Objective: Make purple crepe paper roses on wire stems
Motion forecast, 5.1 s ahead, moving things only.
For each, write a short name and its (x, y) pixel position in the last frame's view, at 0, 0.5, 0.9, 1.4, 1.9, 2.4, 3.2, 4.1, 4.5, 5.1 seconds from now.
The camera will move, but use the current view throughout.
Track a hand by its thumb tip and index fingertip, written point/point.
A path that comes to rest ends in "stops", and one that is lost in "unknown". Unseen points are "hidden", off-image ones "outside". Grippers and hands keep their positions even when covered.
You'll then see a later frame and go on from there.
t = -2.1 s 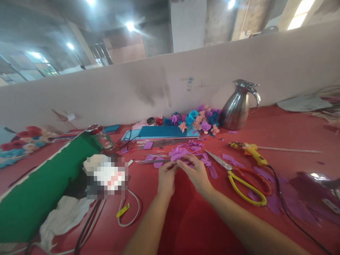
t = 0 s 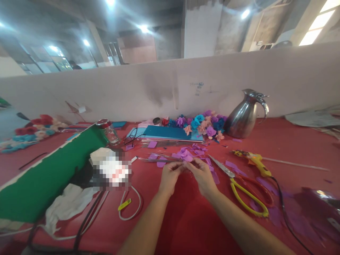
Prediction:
purple crepe paper rose: (184, 155) (184, 158) (183, 163) (184, 160) (184, 159) (183, 160) (187, 166) (179, 159) (181, 159) (180, 155)
left hand: (188, 164)/(189, 163) (186, 165)/(188, 162) (183, 165)/(186, 167) (185, 166)/(189, 163) (184, 164)/(185, 161) (185, 166)/(186, 161) (187, 171)/(190, 166) (181, 163)/(180, 160) (180, 162)/(178, 162) (181, 163)/(177, 163)
right hand: (185, 163)/(184, 163) (186, 164)/(183, 161) (186, 167)/(183, 166) (186, 167)/(186, 161) (185, 166)/(185, 162) (186, 166)/(187, 163) (192, 160)/(192, 166) (193, 155)/(188, 166) (190, 159)/(189, 167) (181, 165)/(182, 163)

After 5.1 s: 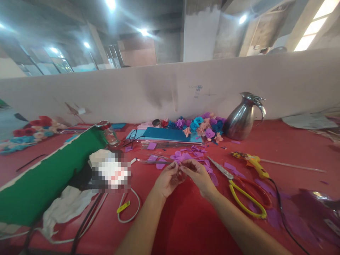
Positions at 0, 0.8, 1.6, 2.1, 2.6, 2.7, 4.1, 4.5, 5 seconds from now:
purple crepe paper rose: (179, 157) (177, 163) (179, 162) (180, 161) (179, 161) (178, 160) (167, 151) (161, 152) (133, 154)
right hand: (181, 167)/(182, 165) (181, 166)/(179, 175) (182, 167)/(184, 175) (182, 167)/(185, 175) (176, 174)/(178, 180) (174, 178)/(175, 183) (210, 167)/(208, 171) unknown

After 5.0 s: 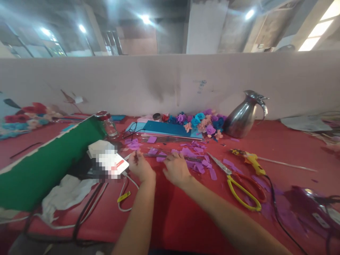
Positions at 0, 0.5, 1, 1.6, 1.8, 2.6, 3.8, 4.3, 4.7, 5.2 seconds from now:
purple crepe paper rose: (134, 146) (143, 146) (149, 144) (149, 144) (150, 144) (150, 144) (151, 144) (157, 145) (160, 146) (160, 147)
left hand: (138, 151)/(139, 152) (147, 148)/(147, 152) (152, 148)/(152, 150) (153, 147)/(152, 152) (154, 148)/(153, 151) (155, 148)/(153, 151) (157, 148)/(155, 152) (160, 149)/(159, 151) (163, 150)/(162, 152) (163, 151)/(163, 152)
right hand: (166, 167)/(165, 166) (165, 158)/(163, 158) (166, 157)/(163, 158) (166, 156)/(163, 156) (166, 157)/(163, 158) (169, 164)/(165, 165) (170, 165)/(170, 168) (172, 166)/(172, 169) (172, 168)/(171, 170) (166, 166)/(168, 163)

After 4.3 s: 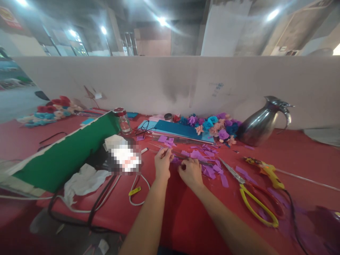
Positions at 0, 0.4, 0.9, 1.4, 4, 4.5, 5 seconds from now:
purple crepe paper rose: (169, 144) (171, 145) (172, 146) (172, 146) (166, 155) stops
scissors with yellow and red handles: (249, 191) (249, 191) (249, 191) (249, 191) hidden (205, 165) (203, 167)
left hand: (172, 148)/(171, 150) (175, 149)/(173, 151) (175, 151)/(174, 151) (175, 150)/(174, 152) (171, 163)/(169, 166) stops
right hand: (181, 167)/(181, 169) (182, 168)/(181, 171) (176, 165)/(178, 163) (190, 176)/(189, 178) unknown

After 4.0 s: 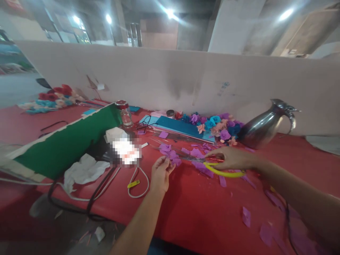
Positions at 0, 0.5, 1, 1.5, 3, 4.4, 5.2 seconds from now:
purple crepe paper rose: (166, 150) (166, 150) (167, 150) (168, 151) (164, 150) (179, 155) (163, 150)
scissors with yellow and red handles: hidden (205, 163) (202, 164) (197, 168) (235, 175) stops
purple crepe paper petal: hidden hidden hidden hidden hidden (196, 155) (180, 163)
left hand: (171, 158)/(169, 161) (172, 158)/(169, 160) (172, 158)/(170, 161) (172, 159)/(169, 161) (168, 156)/(168, 160) (190, 167)/(191, 166) (176, 159)/(176, 159)

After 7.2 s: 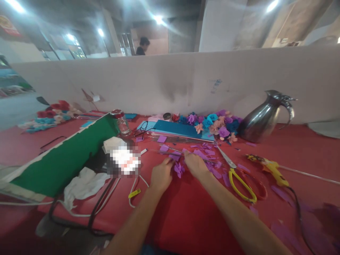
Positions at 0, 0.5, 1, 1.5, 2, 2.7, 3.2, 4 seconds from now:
purple crepe paper rose: (179, 169) (176, 167) (178, 154) (179, 154) (172, 152) (166, 150) (166, 150) (168, 152)
purple crepe paper petal: (174, 158) (174, 157) (192, 157) (197, 159) (185, 157) (174, 156) (175, 155) (178, 154)
left hand: (169, 171)/(176, 163) (170, 166)/(176, 161) (199, 164)/(194, 163) (194, 158)/(188, 165) unknown
right hand: (189, 157)/(186, 155) (189, 157)/(187, 155) (197, 161)/(197, 163) (199, 160)/(198, 164) (216, 148)/(213, 142) (180, 158)/(176, 157) (179, 156)/(177, 156) (199, 156)/(196, 159)

